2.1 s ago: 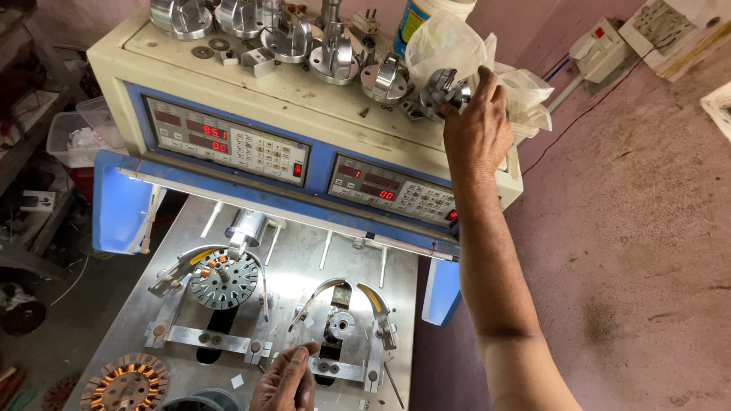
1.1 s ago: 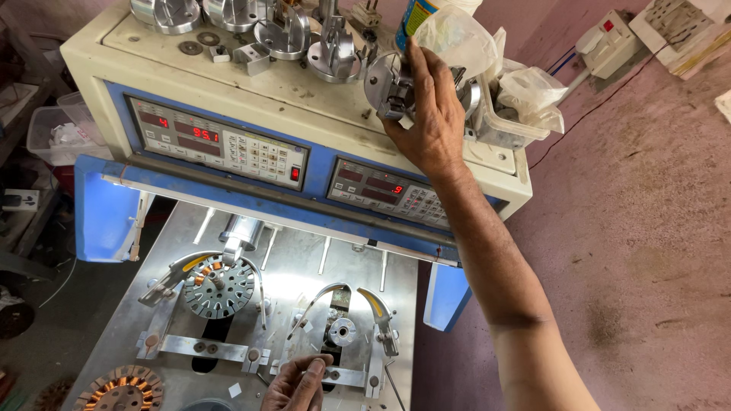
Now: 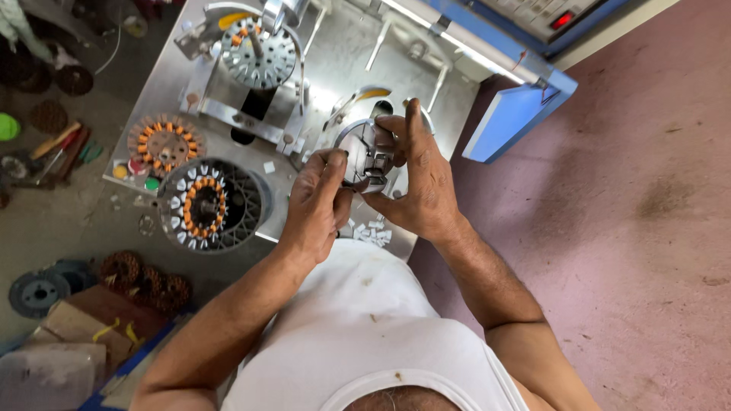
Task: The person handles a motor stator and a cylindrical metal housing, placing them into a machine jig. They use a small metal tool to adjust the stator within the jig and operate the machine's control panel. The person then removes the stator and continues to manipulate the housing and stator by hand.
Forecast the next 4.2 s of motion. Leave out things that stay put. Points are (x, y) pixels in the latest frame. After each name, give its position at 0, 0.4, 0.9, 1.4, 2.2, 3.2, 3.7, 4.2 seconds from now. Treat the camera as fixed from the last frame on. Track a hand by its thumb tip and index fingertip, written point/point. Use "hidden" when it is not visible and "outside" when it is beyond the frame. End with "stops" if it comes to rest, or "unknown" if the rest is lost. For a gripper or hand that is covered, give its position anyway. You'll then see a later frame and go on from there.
round steel winding die: (363, 155) (332, 223) (331, 237) (334, 211) (291, 176) (305, 183) (309, 185) (308, 166)
copper-wound stator with shaft: (199, 207) (199, 207) (199, 207) (199, 207) (241, 202) (218, 222) (227, 227) (233, 215)
left hand: (335, 155)/(350, 161) (309, 212)/(329, 213) (304, 232)/(315, 239) (278, 248)/(282, 245) (216, 211)/(205, 195) (210, 201)/(207, 200) (215, 205)/(211, 205) (201, 181)/(205, 189)
right hand: (363, 189)/(418, 103) (345, 275)/(338, 201) (350, 236)/(337, 219) (349, 213)/(341, 198) (292, 189)/(307, 165) (304, 208)/(320, 166) (311, 210)/(327, 168) (306, 192)/(325, 145)

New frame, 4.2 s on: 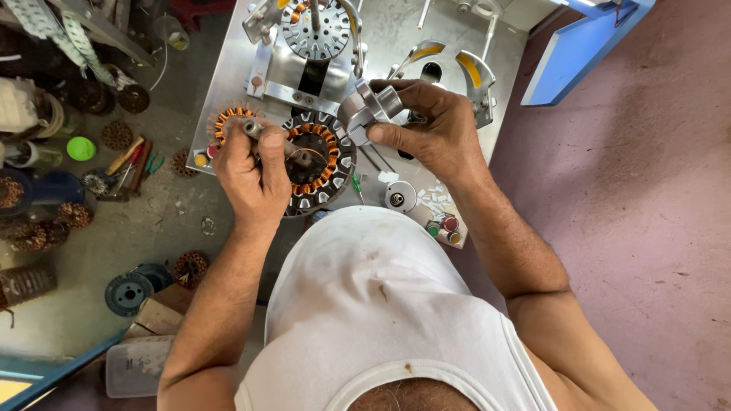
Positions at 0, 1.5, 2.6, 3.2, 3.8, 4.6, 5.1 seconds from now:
round steel winding die: (370, 111) (379, 70) outside outside (443, 62) (450, 190) (423, 216)
copper-wound stator with shaft: (306, 162) (298, 134) (197, 69) (223, 70) (270, 157) (271, 179) (271, 179)
left hand: (276, 128)/(276, 143) (278, 124)/(266, 125) (23, 6)/(101, 30) (75, 17)/(137, 35) (255, 136)/(247, 144) (305, 215)/(262, 210) (405, 213)/(407, 221)
right hand: (372, 134)/(383, 89) (388, 110)/(396, 48) outside outside (490, 50)/(454, 34) (465, 172)/(443, 183) (416, 195)/(420, 205)

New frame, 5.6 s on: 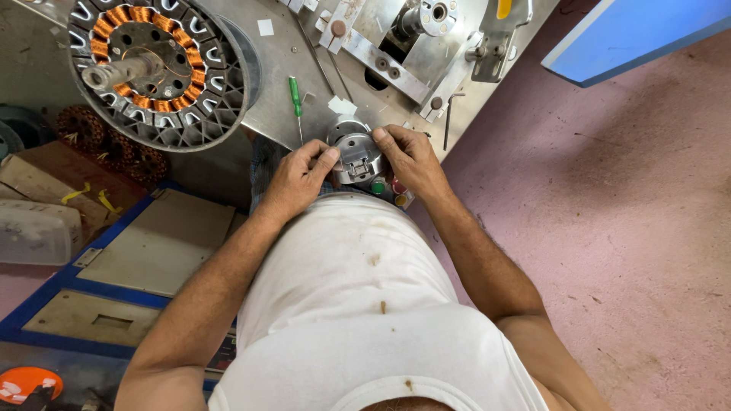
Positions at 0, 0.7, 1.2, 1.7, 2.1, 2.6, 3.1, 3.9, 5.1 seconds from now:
round steel winding die: (356, 156) (354, 148) (348, 145) (351, 146) (349, 147) (361, 142) (381, 148) (379, 149) (376, 146)
left hand: (337, 149)/(336, 158) (333, 143)/(333, 158) (329, 139)/(323, 155) (331, 144)/(325, 161) (334, 139)/(323, 152) (344, 137)/(333, 143) (328, 143)/(325, 166) (368, 183)/(384, 119) (365, 177)/(390, 123)
right hand: (376, 131)/(373, 151) (374, 118)/(365, 130) (361, 155)/(361, 125) (362, 150)/(359, 128) (359, 151)/(356, 131) (372, 148)/(369, 130) (363, 191)/(376, 176) (387, 187)/(389, 179) (391, 179)/(385, 174)

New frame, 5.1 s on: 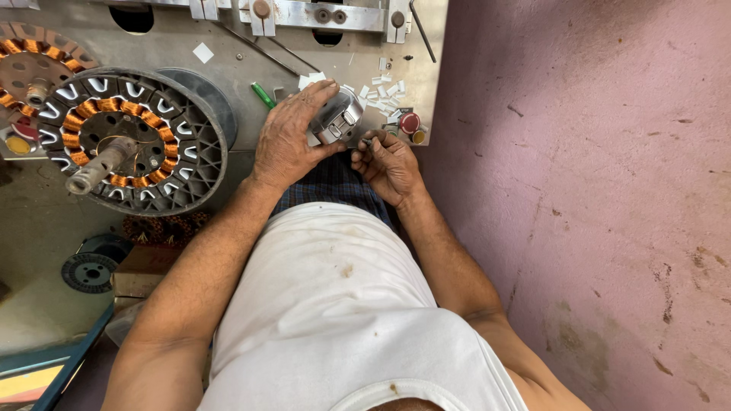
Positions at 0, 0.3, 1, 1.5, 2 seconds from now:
round steel winding die: (336, 116) (341, 113) (327, 104) (322, 91) (331, 111)
small dark bolt: (363, 146) (389, 130) outside outside outside
left hand: (347, 152)/(335, 86) (348, 160)/(325, 82) (322, 147)/(289, 85) (328, 131)/(294, 64) (302, 143)/(296, 84)
right hand: (375, 139)/(368, 136) (398, 128)/(396, 122) outside outside outside

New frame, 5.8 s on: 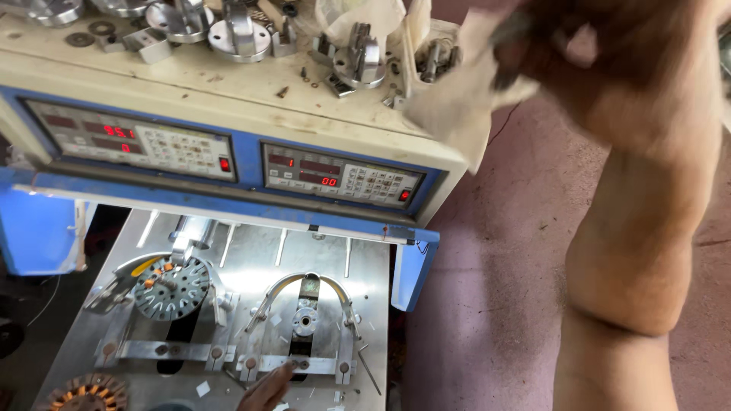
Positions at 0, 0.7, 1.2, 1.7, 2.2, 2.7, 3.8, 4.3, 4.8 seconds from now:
left hand: (287, 368)/(273, 338) outside/(251, 381) outside outside outside outside outside outside outside

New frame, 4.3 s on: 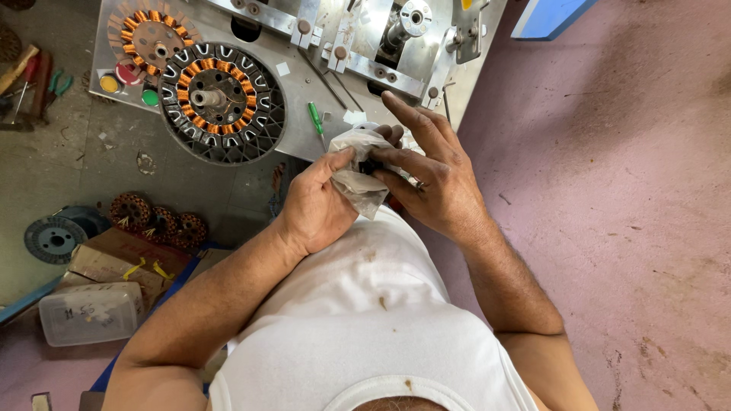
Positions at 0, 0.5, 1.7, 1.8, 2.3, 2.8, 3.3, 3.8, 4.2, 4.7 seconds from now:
small plastic bag of bolts: (361, 170) (364, 170) (376, 188) (376, 189) (374, 187) (375, 185) stops
left hand: (344, 147)/(384, 132) (340, 146)/(379, 130) (366, 211)/(383, 132) (368, 213)/(386, 133) (360, 213)/(382, 129) (360, 208)/(381, 127) (357, 208)/(386, 132) (361, 186)/(381, 128) (363, 163)/(402, 156) (360, 167)/(389, 133)
right hand: (374, 174)/(375, 154) (380, 171)/(377, 150) (393, 214)/(408, 192) (390, 209)/(404, 186) (388, 216)/(389, 198) (391, 213)/(395, 194) (391, 205)/(393, 172) (389, 206)/(395, 184) (384, 198)/(389, 172) (389, 202)/(397, 172)

